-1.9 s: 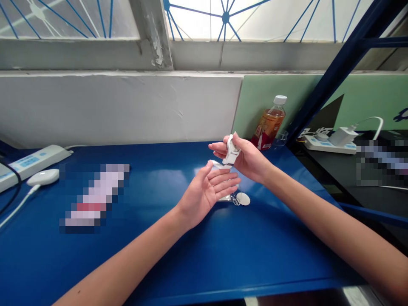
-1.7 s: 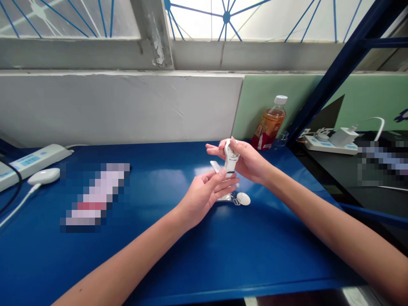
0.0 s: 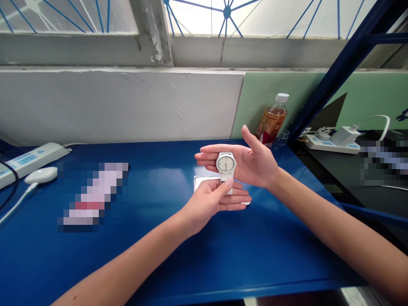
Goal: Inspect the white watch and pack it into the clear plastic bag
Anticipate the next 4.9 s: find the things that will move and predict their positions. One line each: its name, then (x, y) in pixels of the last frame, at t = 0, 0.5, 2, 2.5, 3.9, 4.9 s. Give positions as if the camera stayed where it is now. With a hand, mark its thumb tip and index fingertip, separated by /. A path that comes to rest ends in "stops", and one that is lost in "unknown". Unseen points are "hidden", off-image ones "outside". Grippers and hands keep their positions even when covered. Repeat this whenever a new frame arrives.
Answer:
white wristwatch: (226, 167) (213, 153) (236, 180) (231, 182) (227, 183) hidden
clear plastic bag with white insert and round tag: (203, 183) (203, 183) (215, 185) stops
left hand: (240, 177)/(244, 188) (224, 168)/(225, 169) (215, 195)/(215, 177) stops
right hand: (241, 124)/(206, 151) (234, 127)/(213, 138) (241, 175)/(240, 176) (237, 180)/(235, 180) (242, 190)/(228, 175) (233, 196)/(223, 179)

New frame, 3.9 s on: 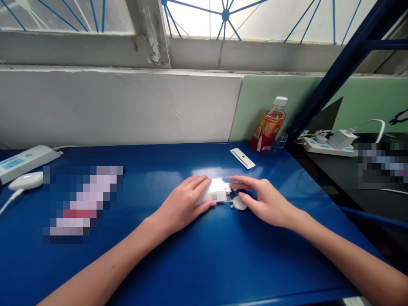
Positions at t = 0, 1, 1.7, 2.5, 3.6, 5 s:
clear plastic bag with white insert and round tag: (216, 190) (215, 191) (215, 193) (222, 197) (229, 202) (222, 199)
left hand: (214, 202)/(214, 182) (214, 203)/(216, 181) (214, 203)/(216, 182) (218, 208)/(226, 186) (224, 227)/(225, 177) (219, 224)/(212, 177)
right hand: (242, 195)/(227, 179) (233, 201)/(221, 184) (227, 211)/(220, 188) (237, 190)/(225, 186) (236, 176)/(228, 175) unknown

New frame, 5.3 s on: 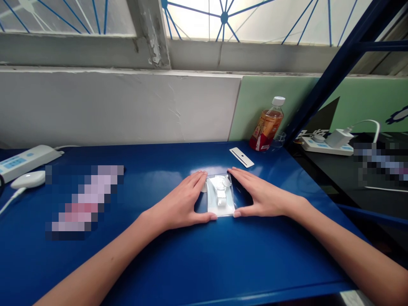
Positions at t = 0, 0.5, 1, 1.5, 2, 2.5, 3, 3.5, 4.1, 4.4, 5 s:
clear plastic bag with white insert and round tag: (220, 196) (221, 195) (221, 196) (220, 195) (220, 194) (220, 194) (220, 194) (218, 188) stops
left hand: (217, 220)/(210, 176) (217, 220)/(211, 171) (217, 220)/(210, 175) (217, 218)/(206, 172) (218, 218)/(206, 175) (217, 218)/(206, 173) (217, 216)/(209, 174) (208, 194)/(205, 178) (209, 209)/(204, 176) stops

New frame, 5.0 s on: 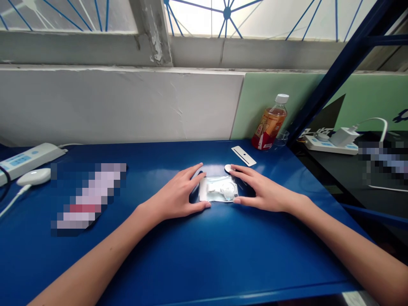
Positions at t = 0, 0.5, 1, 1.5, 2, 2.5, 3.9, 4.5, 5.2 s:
left hand: (209, 206)/(207, 175) (211, 198)/(211, 175) (207, 187)/(214, 178) (215, 206)/(214, 175) (213, 211)/(209, 174) (211, 209)/(204, 174) (209, 215)/(206, 179) (221, 209)/(215, 178) (220, 209)/(217, 181)
right hand: (235, 202)/(227, 170) (236, 205)/(227, 169) (241, 184)/(231, 179) (237, 179)/(227, 175) (233, 208)/(226, 176) (234, 209)/(230, 177) (234, 212)/(229, 182) (229, 203)/(226, 176) (236, 190)/(222, 181)

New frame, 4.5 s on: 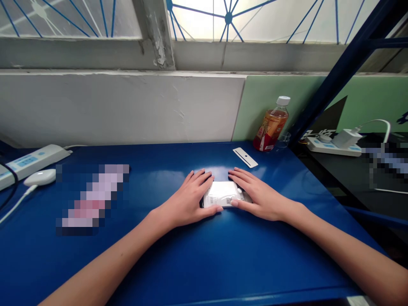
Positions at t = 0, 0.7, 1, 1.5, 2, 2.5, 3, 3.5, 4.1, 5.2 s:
white wristwatch: hidden hidden hidden hidden hidden hidden hidden (233, 183) (238, 187) (272, 170)
clear plastic bag with white insert and round tag: (222, 194) (224, 195) (225, 195) (224, 195) (222, 195) (216, 190) (217, 189) (215, 186) (216, 188) (218, 190)
left hand: (223, 211)/(217, 179) (222, 211)/(219, 183) (222, 212)/(219, 182) (222, 210)/(220, 183) (218, 209)/(218, 184) (210, 202)/(208, 176) (217, 202)/(214, 180) (213, 198)/(211, 176) (216, 200)/(213, 181) (216, 204)/(213, 183)
right hand: (231, 205)/(227, 177) (238, 192)/(224, 182) (239, 192)/(224, 181) (239, 191)/(224, 182) (242, 189)/(226, 180) (240, 184)/(234, 183) (235, 197)/(229, 186) (238, 188)/(229, 180) (238, 196)/(230, 181) (284, 139)/(275, 159)

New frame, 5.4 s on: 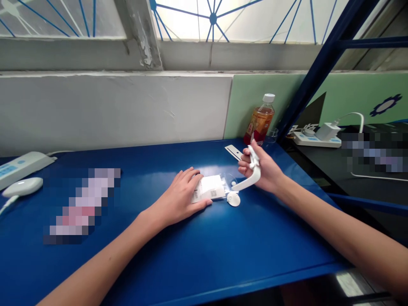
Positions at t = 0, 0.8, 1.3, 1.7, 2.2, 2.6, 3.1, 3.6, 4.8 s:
white wristwatch: (254, 169) (211, 163) (207, 165) (208, 168) (212, 167) (211, 166) (210, 166) (212, 163) (215, 163)
clear plastic bag with white insert and round tag: (210, 188) (196, 181) stops
left hand: (211, 203)/(205, 180) (220, 185)/(227, 192) (213, 179)/(229, 190) (214, 182)/(231, 192) (215, 177)/(231, 181) (216, 179)/(229, 182) (216, 179)/(229, 185) (215, 180)/(230, 188) (221, 179)/(228, 182)
right hand: (257, 134)/(250, 156) (209, 141)/(202, 149) (207, 148)/(187, 151) (204, 157)/(193, 154) (206, 157)/(194, 151) (211, 147)/(192, 152) (212, 144)/(193, 154) (223, 133)/(194, 149) (215, 140)/(212, 145)

